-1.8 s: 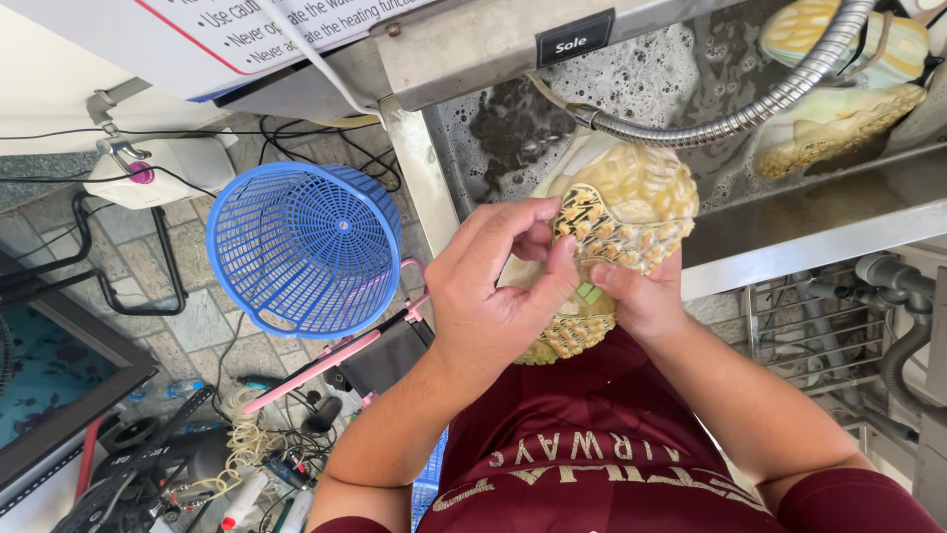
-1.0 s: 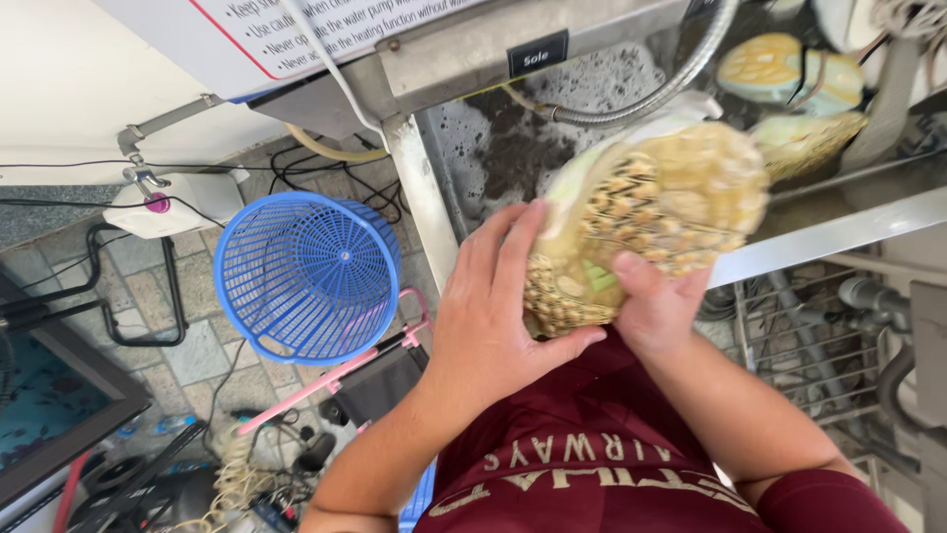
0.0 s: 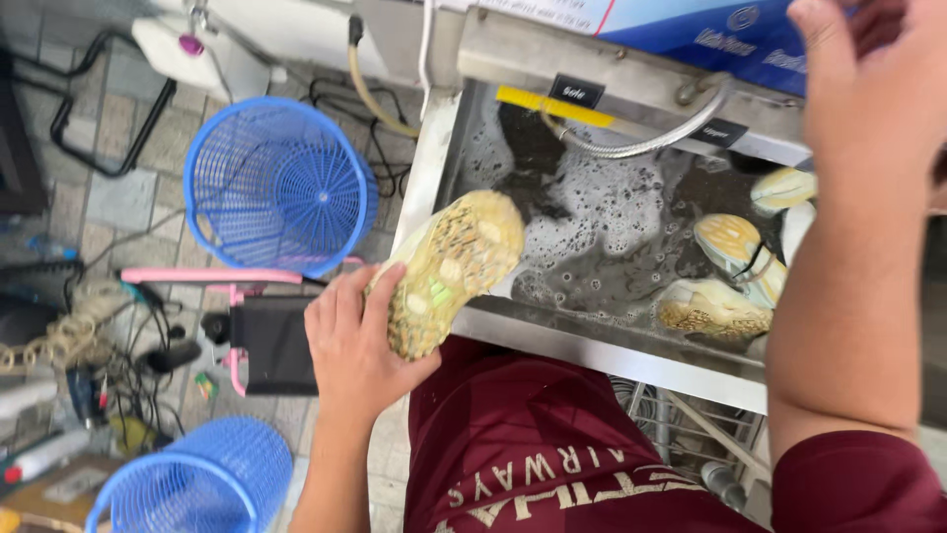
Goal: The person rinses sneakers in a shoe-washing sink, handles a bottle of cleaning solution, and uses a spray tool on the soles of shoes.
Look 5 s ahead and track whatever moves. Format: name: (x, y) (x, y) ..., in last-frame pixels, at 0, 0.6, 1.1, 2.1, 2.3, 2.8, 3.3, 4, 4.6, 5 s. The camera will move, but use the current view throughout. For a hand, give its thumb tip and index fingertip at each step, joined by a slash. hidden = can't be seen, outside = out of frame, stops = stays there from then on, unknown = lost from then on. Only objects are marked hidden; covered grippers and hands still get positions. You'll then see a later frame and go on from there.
cream sneaker with yellow patterned sole: (448, 269) (427, 256) (387, 228) (378, 212) (415, 211) (423, 204) stops
blue spray gun with white bottle: hidden hidden hidden (719, 199) (587, 309) (544, 311) (533, 303) (535, 298) stops
left hand: (431, 347)/(396, 270) (417, 328)/(372, 260) (368, 302)/(323, 225) (384, 279)/(335, 210) (419, 271)/(383, 212) (429, 266)/(392, 209) (430, 263)/(389, 209) (440, 266)/(391, 212) stops
right hand: (818, 48)/(843, 37) (719, 33)/(735, 20) (657, 61)/(670, 45) (685, 323)/(691, 293) (601, 384)/(601, 358) (554, 369)/(556, 338) (546, 365)/(545, 338) (545, 361)/(544, 331) stops

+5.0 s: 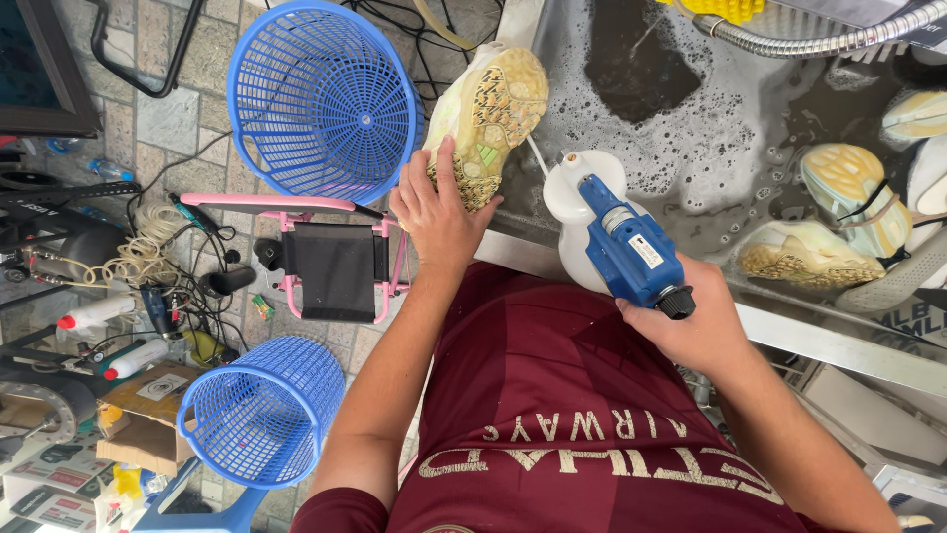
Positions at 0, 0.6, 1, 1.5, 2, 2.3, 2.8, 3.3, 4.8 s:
left hand: (499, 202)/(446, 141) (496, 181)/(443, 135) stops
right hand: (627, 309)/(629, 281) (628, 309)/(630, 286) (628, 309)/(628, 285) (629, 307)/(632, 280) (628, 305)/(632, 281) (629, 304)/(634, 284) (628, 302)/(632, 281) (624, 314)/(625, 286) (606, 306)/(608, 283)

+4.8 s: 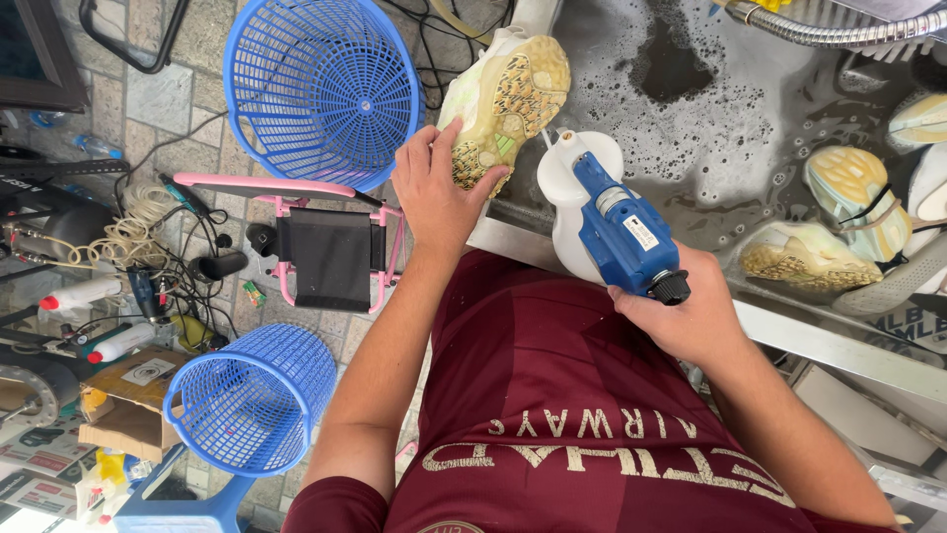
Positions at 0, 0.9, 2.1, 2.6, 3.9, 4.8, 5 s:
blue spray gun with white bottle: (614, 224) (649, 286) (690, 240) (690, 238) (688, 234) (698, 238) (689, 239)
left hand: (508, 170)/(454, 121) (500, 179)/(458, 77) (483, 175)/(480, 84) (485, 175)/(482, 85) (483, 176)/(484, 87) (457, 172)/(470, 84) (460, 171)/(472, 84)
right hand: (618, 298)/(620, 274) (633, 352)/(633, 334) (685, 316)/(687, 295) (684, 315)/(684, 291) (679, 310)/(681, 285) (688, 312)/(689, 280) (680, 313)/(681, 289)

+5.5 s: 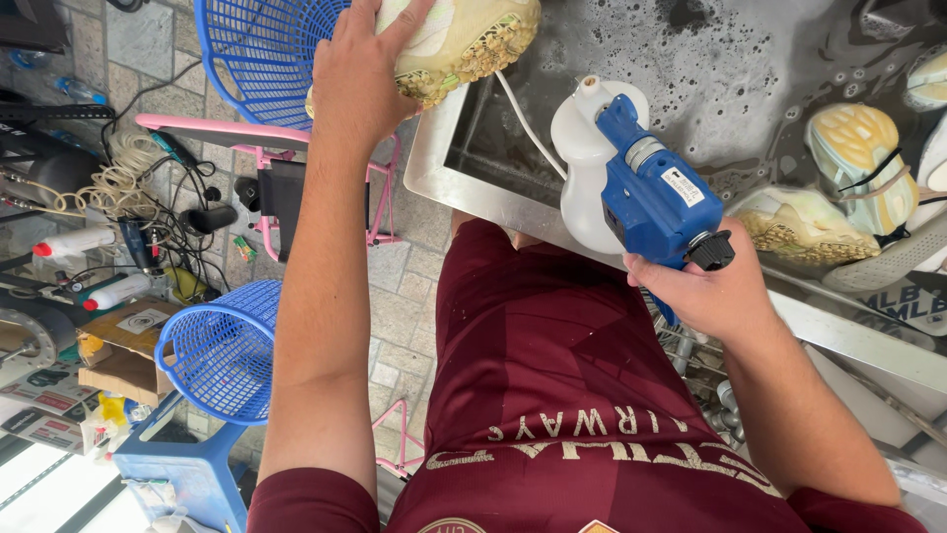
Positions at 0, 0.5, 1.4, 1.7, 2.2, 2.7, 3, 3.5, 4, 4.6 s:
cream sneaker with yellow patterned sole: (444, 44) (446, 46) (451, 46) (455, 45) (460, 46) (467, 42) stops
blue spray gun with white bottle: (644, 181) (641, 179) (633, 176) (634, 177) (638, 192) (633, 185) (631, 178) (633, 166) (627, 169) (624, 170)
left hand: (415, 110)/outside (419, 111)/(428, 0) (423, 107)/outside (427, 109)/(433, 1) (456, 117)/outside (460, 112)/outside (452, 112)/outside stops
right hand: (633, 263)/(636, 239) (633, 263)/(634, 239) (626, 260)/(628, 241) (626, 261)/(630, 241) (623, 269)/(623, 240) (609, 269)/(616, 238) (607, 265)/(613, 240) (620, 256)/(626, 235) (615, 257)/(619, 245) (614, 258)/(618, 238)

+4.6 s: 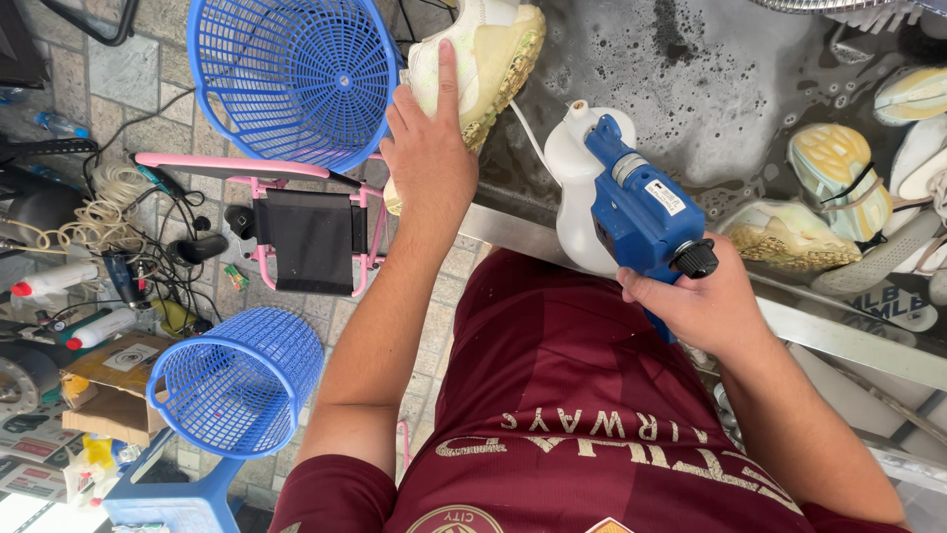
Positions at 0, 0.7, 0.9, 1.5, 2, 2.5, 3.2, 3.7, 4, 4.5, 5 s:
blue spray gun with white bottle: (630, 198) (625, 200) (625, 199) (624, 195) (628, 184) (624, 182) (623, 185) (622, 183) (625, 182) (623, 178) (602, 190)
left hand: (459, 150)/(441, 46) (456, 150)/(441, 49) (455, 149)/(442, 47) (461, 152)/(439, 49) (465, 157)/(430, 46) (462, 163)/(431, 46) (461, 173)/(431, 44) stops
right hand: (626, 281)/(628, 262) (625, 282)/(625, 264) (624, 281)/(625, 264) (622, 277)/(623, 259) (620, 267)/(621, 242) (614, 266)/(617, 244) (615, 267)/(619, 251) (614, 266)/(617, 247) (614, 266)/(618, 245) (612, 264)/(616, 243) (604, 271)/(609, 254)

